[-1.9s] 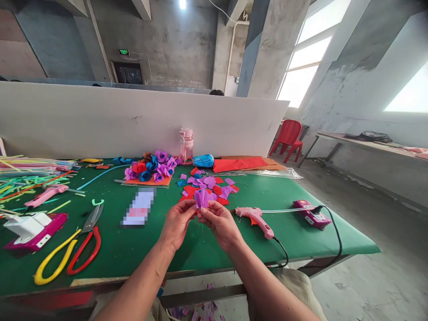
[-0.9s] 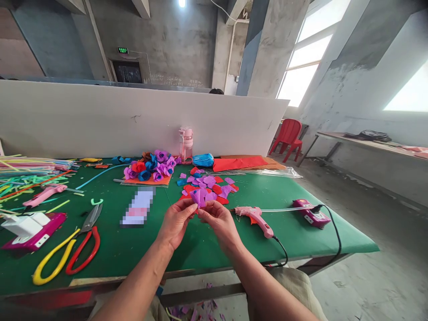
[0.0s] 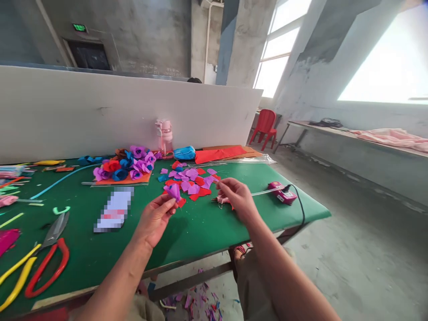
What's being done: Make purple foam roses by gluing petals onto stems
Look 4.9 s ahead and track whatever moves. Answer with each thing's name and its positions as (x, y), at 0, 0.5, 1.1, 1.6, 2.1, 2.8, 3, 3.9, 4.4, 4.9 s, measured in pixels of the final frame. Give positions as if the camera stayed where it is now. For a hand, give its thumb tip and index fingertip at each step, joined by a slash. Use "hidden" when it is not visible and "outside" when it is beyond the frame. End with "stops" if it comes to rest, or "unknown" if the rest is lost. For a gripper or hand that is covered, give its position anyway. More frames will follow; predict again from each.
purple foam rose on a wire stem: (174, 192) (177, 192) (166, 191) (165, 191) (166, 192) stops
pink hot glue gun with a long glue stick: (227, 200) (235, 200) (200, 194) (190, 198) (189, 198) (190, 197) (191, 197) (193, 197) stops
left hand: (178, 200)/(175, 197) (180, 199)/(177, 196) (170, 197)/(168, 195) (169, 197)/(167, 196) (170, 198)/(168, 196) stops
right hand: (221, 186)/(219, 190) (238, 206)/(241, 207) (209, 198)/(206, 207) (198, 207)/(197, 211) (197, 208)/(196, 213) (199, 207)/(197, 206) (199, 207)/(198, 207) (200, 207)/(198, 209) stops

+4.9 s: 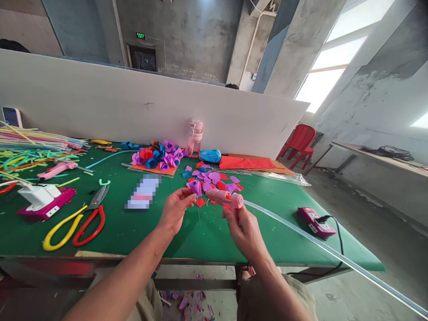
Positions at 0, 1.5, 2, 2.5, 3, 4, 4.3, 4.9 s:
purple foam rose on a wire stem: (195, 187) (197, 188) (202, 190) (208, 193) (211, 192) (208, 192) (208, 192) (216, 196)
pink hot glue gun with a long glue stick: (225, 197) (236, 201) (251, 208) (255, 215) stops
left hand: (199, 194)/(196, 192) (199, 194)/(196, 192) (203, 197)/(200, 194) (207, 200)/(206, 196) (211, 199)/(209, 195) (213, 200)/(207, 197) (213, 199)/(207, 196) (219, 206)/(216, 201)
right hand: (226, 209)/(223, 213) (236, 204)/(233, 213) (253, 208)/(260, 222) (220, 204)/(215, 199) (218, 208)/(215, 199) (218, 213)/(212, 198) (219, 211)/(212, 199) (224, 207)/(224, 209)

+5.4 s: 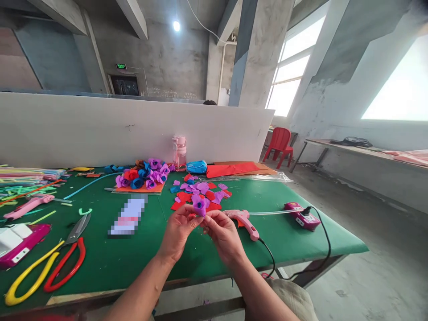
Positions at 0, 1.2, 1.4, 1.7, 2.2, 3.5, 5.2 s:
purple foam rose on a wire stem: (199, 205) (200, 205) (200, 206) (201, 206) (201, 205) (204, 211) (197, 217)
left hand: (204, 216)/(201, 212) (203, 214)/(203, 211) (203, 215)/(203, 212) (205, 216)/(204, 214) (205, 216)/(204, 212) (209, 224)/(209, 223) (207, 233)/(201, 230)

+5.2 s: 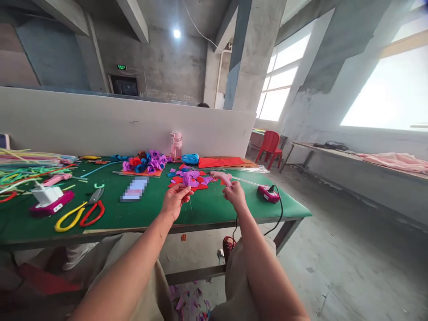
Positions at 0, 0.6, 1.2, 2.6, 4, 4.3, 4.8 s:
pink hot glue gun with a long glue stick: hidden (210, 176) (201, 182) stops
left hand: (193, 188)/(190, 190) (184, 187)/(183, 189) (184, 186)/(183, 190) (185, 188)/(185, 191) stops

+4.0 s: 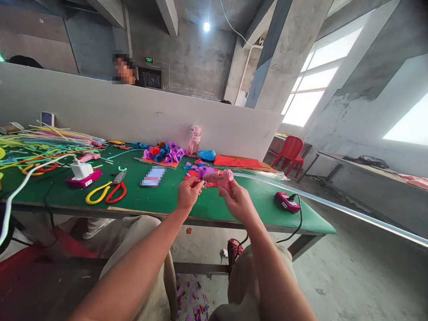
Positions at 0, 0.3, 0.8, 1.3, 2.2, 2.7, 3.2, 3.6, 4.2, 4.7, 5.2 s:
purple foam rose on a wire stem: (202, 172) (202, 172) (202, 173) (203, 173) (203, 173) (201, 174) (203, 175) (205, 178) (213, 185) stops
pink hot glue gun with a long glue stick: (220, 178) (220, 179) (221, 178) (221, 178) (221, 179) (237, 176) (247, 190) (251, 196) stops
left hand: (204, 181)/(203, 184) (204, 181)/(203, 185) (204, 182)/(203, 185) (204, 182)/(203, 185) (204, 182)/(204, 185) (204, 181)/(202, 183) (206, 182)/(203, 183) (211, 188)/(207, 189) (217, 196)/(214, 194) (214, 194)/(211, 192) (214, 194)/(211, 192)
right hand: (221, 188)/(218, 184) (221, 188)/(218, 184) (221, 188)/(218, 185) (220, 188)/(218, 185) (221, 188)/(219, 185) (237, 181)/(234, 186) (246, 192)/(247, 197) (234, 190)/(230, 192) (217, 198)/(215, 200) (219, 199)/(217, 201) (219, 201)/(217, 204)

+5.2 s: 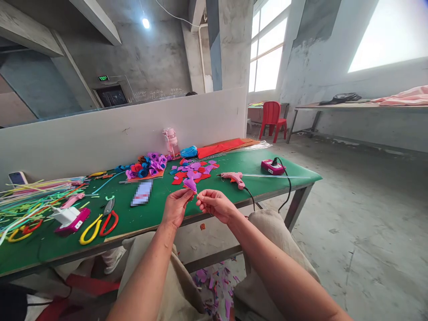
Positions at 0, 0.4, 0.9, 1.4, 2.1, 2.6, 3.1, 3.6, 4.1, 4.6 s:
purple foam rose on a wire stem: (191, 185) (190, 185) (189, 185) (187, 185) (189, 184) (188, 185) (188, 184) (195, 190) (202, 188) (204, 186)
left hand: (194, 191)/(192, 190) (194, 192)/(194, 190) (194, 191)/(194, 189) (194, 191)/(193, 190) (195, 191)/(197, 191) (195, 191)/(195, 191) (196, 192)/(197, 191) (196, 195)/(197, 194) (201, 197)/(202, 194) (203, 197)/(204, 197)

